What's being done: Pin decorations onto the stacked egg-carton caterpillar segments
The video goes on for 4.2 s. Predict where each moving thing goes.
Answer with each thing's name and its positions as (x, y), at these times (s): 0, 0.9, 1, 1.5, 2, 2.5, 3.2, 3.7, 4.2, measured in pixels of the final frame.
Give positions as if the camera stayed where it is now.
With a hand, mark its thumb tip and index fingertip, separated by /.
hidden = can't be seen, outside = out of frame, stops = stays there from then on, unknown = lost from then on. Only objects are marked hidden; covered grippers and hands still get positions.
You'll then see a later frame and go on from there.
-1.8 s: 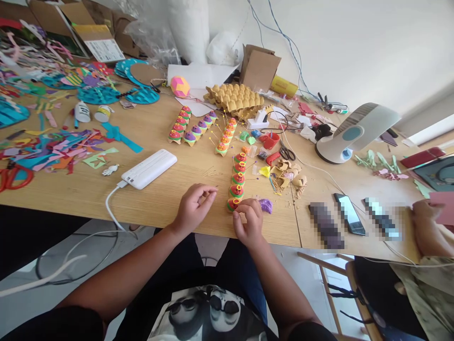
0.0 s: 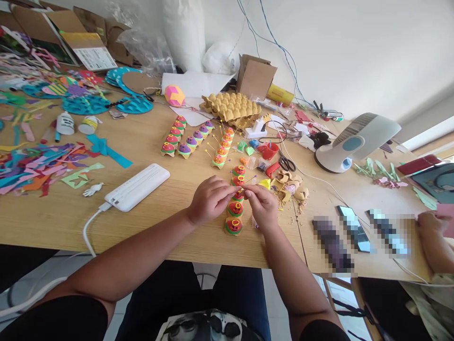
toothpick with purple clay tip: (240, 188) (239, 191) (237, 190) (235, 190) (234, 188) (234, 191) (228, 184) stops
left hand: (233, 194)/(241, 191) (237, 194)/(238, 191) (235, 193)/(237, 189) (233, 190)/(233, 191) (227, 181)/(233, 186) (235, 192)/(234, 192) (226, 183)/(224, 183) stops
right hand: (244, 191)/(239, 188) (240, 194)/(240, 195) (237, 195)/(236, 197) (234, 196)/(233, 198) (237, 193)/(235, 197) (236, 193)/(233, 197) (245, 193)/(244, 187) (240, 196)/(239, 188) (238, 197)/(238, 189)

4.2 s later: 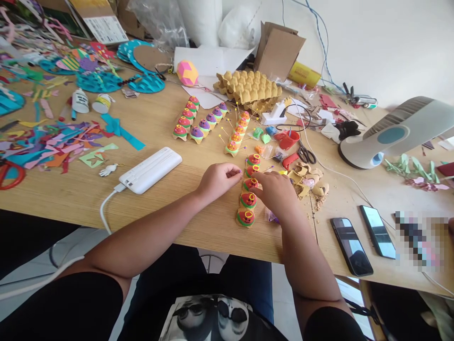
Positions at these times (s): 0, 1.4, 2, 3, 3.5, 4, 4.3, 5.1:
left hand: (242, 175)/(241, 175) (243, 177)/(242, 177) (243, 179)/(242, 177) (245, 181)/(242, 179) (245, 181)/(242, 181) (244, 182)/(242, 181) (240, 182)/(243, 177) (218, 169)/(216, 172)
right hand: (252, 188)/(253, 179) (251, 186)/(253, 182) (252, 187)/(253, 182) (251, 188)/(252, 180) (251, 188)/(253, 182) (252, 188)/(252, 181) (251, 188)/(251, 178) (283, 156)/(275, 159)

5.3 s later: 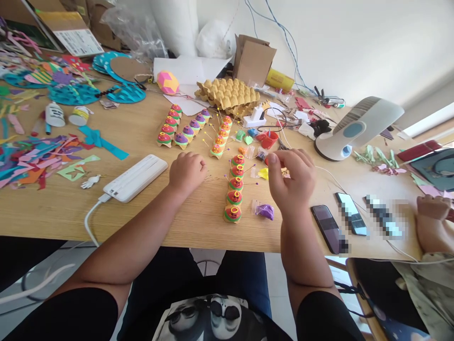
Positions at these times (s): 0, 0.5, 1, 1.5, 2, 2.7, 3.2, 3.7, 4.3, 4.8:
purple clay in small plastic bag: (265, 211) (264, 208) (254, 192) (249, 192) (243, 190) (245, 179) (244, 180) (244, 186) (246, 188) (246, 191)
left hand: (203, 165)/(203, 167) (222, 174)/(224, 170) (226, 185)/(229, 182) (229, 188)/(232, 185) (232, 187)/(232, 188) (237, 192)/(235, 192) (236, 189)/(234, 191) (230, 181)/(229, 183) (233, 184)/(237, 182) (235, 188)/(239, 184)
right hand: (271, 156)/(264, 164) (259, 212)/(264, 201) (246, 196)/(251, 187) (242, 193)/(246, 186) (241, 191)/(241, 187) (239, 198)/(242, 196) (242, 195)/(241, 197) (236, 195)/(242, 181) (242, 192)/(245, 186) (243, 195)/(246, 187)

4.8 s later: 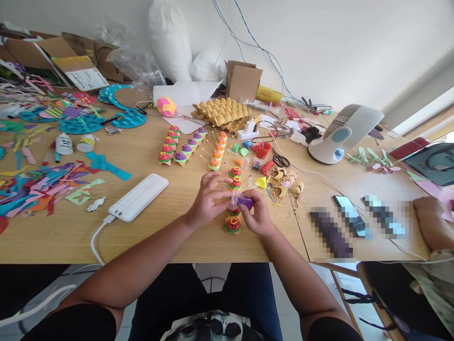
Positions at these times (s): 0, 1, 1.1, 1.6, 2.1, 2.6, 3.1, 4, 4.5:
purple clay in small plastic bag: (243, 202) (244, 206) (244, 205) (266, 199) (269, 214) stops
toothpick with purple clay tip: hidden hidden hidden hidden hidden hidden hidden (252, 187) (234, 200)
left hand: (233, 199)/(236, 196) (234, 205)/(234, 206) (233, 203)/(233, 206) (216, 186)/(217, 185) (212, 178)/(211, 176) (196, 167)/(196, 168) (171, 162)/(179, 163) (216, 179)/(212, 180) (231, 201)/(228, 199)
right hand: (240, 205)/(243, 197) (241, 211)/(243, 201) (241, 210)/(243, 200) (261, 198)/(268, 193) (269, 212)/(267, 207) (213, 214)/(215, 216) (195, 187)/(199, 189) (255, 188)/(259, 185) (239, 201)/(243, 202)

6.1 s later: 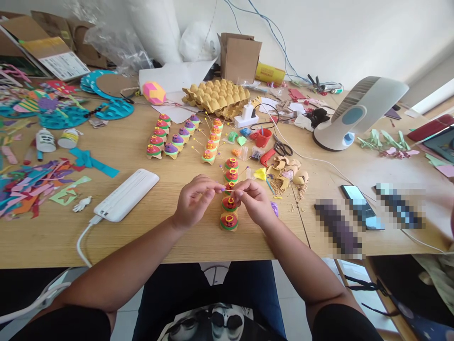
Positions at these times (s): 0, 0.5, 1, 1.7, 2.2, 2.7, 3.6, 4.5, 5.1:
toothpick with purple clay tip: (227, 191) (224, 193) (223, 186) (217, 206) stops
left hand: (216, 190)/(223, 192) (226, 194)/(227, 193) (215, 180)/(215, 179) (216, 199)/(212, 195) (218, 200)/(214, 197) (219, 199)/(215, 197) (220, 199)/(216, 197) (220, 200)/(216, 199) (221, 201)/(218, 201)
right hand: (235, 191)/(238, 195) (230, 196)/(233, 197) (243, 197)/(237, 191) (240, 208)/(239, 198) (234, 208)/(231, 193) (232, 208)/(230, 195) stops

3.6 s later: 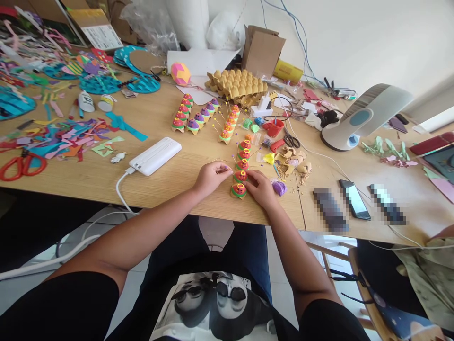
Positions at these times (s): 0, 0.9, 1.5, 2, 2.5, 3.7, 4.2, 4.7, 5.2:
thin wooden toothpick: hidden hidden hidden hidden hidden hidden hidden (203, 166) (235, 202)
right hand: (242, 181)/(241, 172) (242, 181)/(240, 171) (241, 181)/(240, 172) (242, 182)/(241, 171) (242, 182)/(241, 171) (257, 181)/(255, 176) (266, 179)/(263, 177) (261, 179)/(255, 175) (242, 205)/(239, 204)

